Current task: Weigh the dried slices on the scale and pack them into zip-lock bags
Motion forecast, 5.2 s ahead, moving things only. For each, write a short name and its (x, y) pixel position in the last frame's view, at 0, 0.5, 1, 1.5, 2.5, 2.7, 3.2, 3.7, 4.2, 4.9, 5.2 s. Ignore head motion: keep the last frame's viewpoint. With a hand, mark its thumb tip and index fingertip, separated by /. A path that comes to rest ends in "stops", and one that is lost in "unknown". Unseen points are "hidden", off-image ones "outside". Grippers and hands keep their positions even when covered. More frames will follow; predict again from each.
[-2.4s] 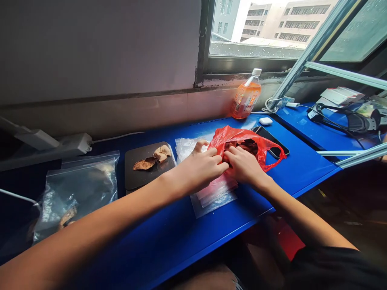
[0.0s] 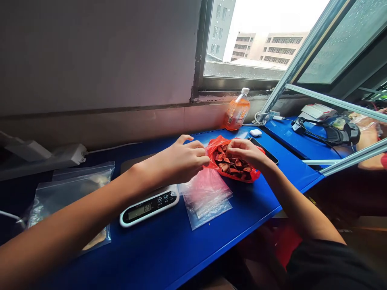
clear zip-lock bag: (203, 187) (203, 187) (203, 187) (205, 185) (181, 222) (128, 289) outside outside (98, 248) (65, 250) (56, 253)
left hand: (200, 164)/(203, 170) (121, 184)/(129, 178) (98, 220)/(111, 208) (106, 221)/(118, 210) (91, 228)/(110, 219) (119, 239)/(128, 217) (112, 232)/(117, 246) (108, 247)/(121, 242) (122, 240)/(110, 169) (112, 226)/(82, 184) (114, 227)/(87, 186)
right hand: (226, 152)/(230, 155) (169, 174)/(169, 178) (183, 161)/(179, 158) (194, 160)/(192, 157) (182, 172)/(184, 168) (146, 220)/(137, 227) (143, 241)/(142, 252) (147, 248)/(137, 264) (125, 212)/(122, 205) (158, 175)/(154, 158) (161, 174)/(156, 169)

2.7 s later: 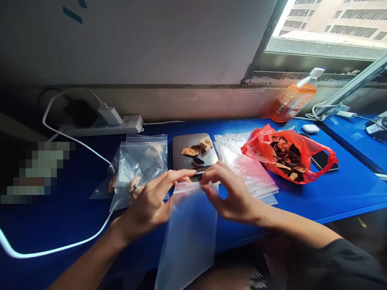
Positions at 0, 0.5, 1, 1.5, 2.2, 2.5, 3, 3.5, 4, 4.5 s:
pale chunky dried slice: (206, 143) (206, 143) (206, 143) (206, 143) (206, 143) (206, 145) (206, 137) (168, 165) (167, 163) (165, 167)
flat orange-brown dried slice: (190, 151) (190, 151) (190, 151) (190, 151) (190, 151) (190, 151) (190, 151) (190, 151) (185, 152) (176, 164)
small dark dried slice: (198, 161) (198, 161) (198, 161) (198, 161) (198, 161) (198, 161) (198, 161) (198, 161) (191, 148) (178, 159)
clear zip-lock bag: (190, 232) (166, 224) (173, 233) (169, 196) (147, 190) (141, 191) (141, 191) (145, 186) stops
left hand: (186, 193)/(194, 178) (179, 187)/(180, 199) (177, 197)/(183, 197) (192, 194)/(186, 134) (175, 183)/(164, 143) (176, 184)/(167, 145) (178, 184)/(169, 147) (174, 183)/(158, 147) (175, 183)/(163, 148) (177, 184)/(167, 150)
right hand: (208, 185)/(205, 188) (205, 201)/(213, 209) (204, 207)/(199, 217) (191, 174)/(188, 167) (206, 151)/(201, 134) (208, 150)/(203, 145) (207, 143)/(211, 138) (197, 154)/(193, 147) (196, 148)/(191, 147) (182, 161)/(175, 161)

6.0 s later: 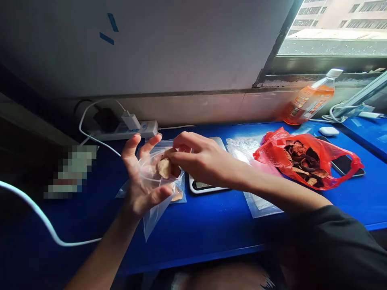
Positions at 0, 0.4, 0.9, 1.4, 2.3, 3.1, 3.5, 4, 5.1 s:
clear zip-lock bag: (156, 185) (159, 190) (173, 181) (201, 172) (223, 186) (235, 236) (234, 234) (238, 238) (170, 182)
left hand: (174, 192)/(142, 139) (189, 188)/(153, 141) (150, 136)/(141, 120) (172, 143)/(162, 141) (192, 146)/(189, 149) (214, 171)/(211, 170) (218, 171)/(216, 170) (201, 161)/(197, 160) (176, 144)/(165, 133)
right hand: (175, 163)/(171, 168) (181, 173)/(165, 174) (190, 158)/(187, 164) (225, 143)/(219, 150) (235, 146)/(231, 141) (225, 173)/(216, 167) (219, 170)/(217, 162) (230, 158)/(232, 154) (311, 134)/(303, 125)

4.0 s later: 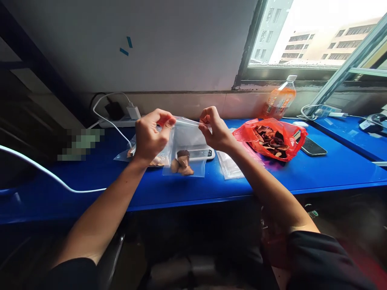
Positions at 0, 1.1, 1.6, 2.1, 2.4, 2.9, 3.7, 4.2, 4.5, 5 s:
clear zip-lock bag: (187, 148) (155, 145) (153, 152) stops
left hand: (176, 121)/(174, 122) (165, 125)/(158, 119) (167, 134)/(164, 130) stops
right hand: (202, 127)/(201, 121) (270, 116)/(265, 111) (256, 125)/(259, 128) (255, 124)/(256, 125) (259, 122)/(260, 123) (261, 122)/(266, 124) (264, 129)/(270, 128) (269, 125)/(268, 122) (267, 131)/(270, 133) (272, 131)/(271, 133)

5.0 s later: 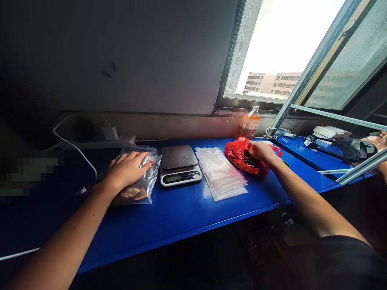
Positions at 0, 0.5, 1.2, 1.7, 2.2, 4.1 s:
right hand: (250, 151)/(249, 152) (248, 150)/(243, 144) (255, 150)/(253, 150) (258, 146)/(255, 141) (249, 159)/(248, 158) (244, 150)/(247, 148)

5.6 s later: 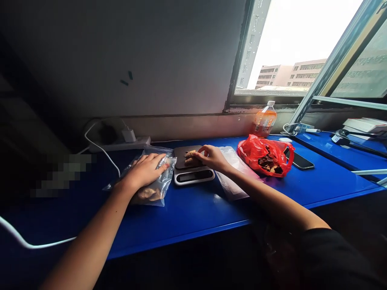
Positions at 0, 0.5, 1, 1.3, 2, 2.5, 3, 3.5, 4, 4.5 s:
clear zip-lock bag: (235, 173) (235, 173) (235, 173) (235, 173) (235, 173) (235, 173) (235, 173) (232, 173) (214, 117) (156, 147)
left hand: (167, 163)/(165, 155) (168, 163)/(165, 155) (164, 162)/(160, 153) (164, 160)/(159, 152) (182, 155)/(193, 153) (172, 152)/(174, 148) (165, 162)/(166, 159) (169, 168)/(171, 165) (153, 141)/(155, 141) (157, 130)/(153, 152)
right hand: (193, 153)/(197, 155) (225, 151)/(222, 149) (225, 156)/(217, 149) (225, 156)/(217, 151) (222, 155)/(218, 150) (224, 152)/(218, 148) (220, 152)/(216, 150) (222, 152)/(217, 150) (246, 114)/(246, 106) (161, 146)/(153, 148)

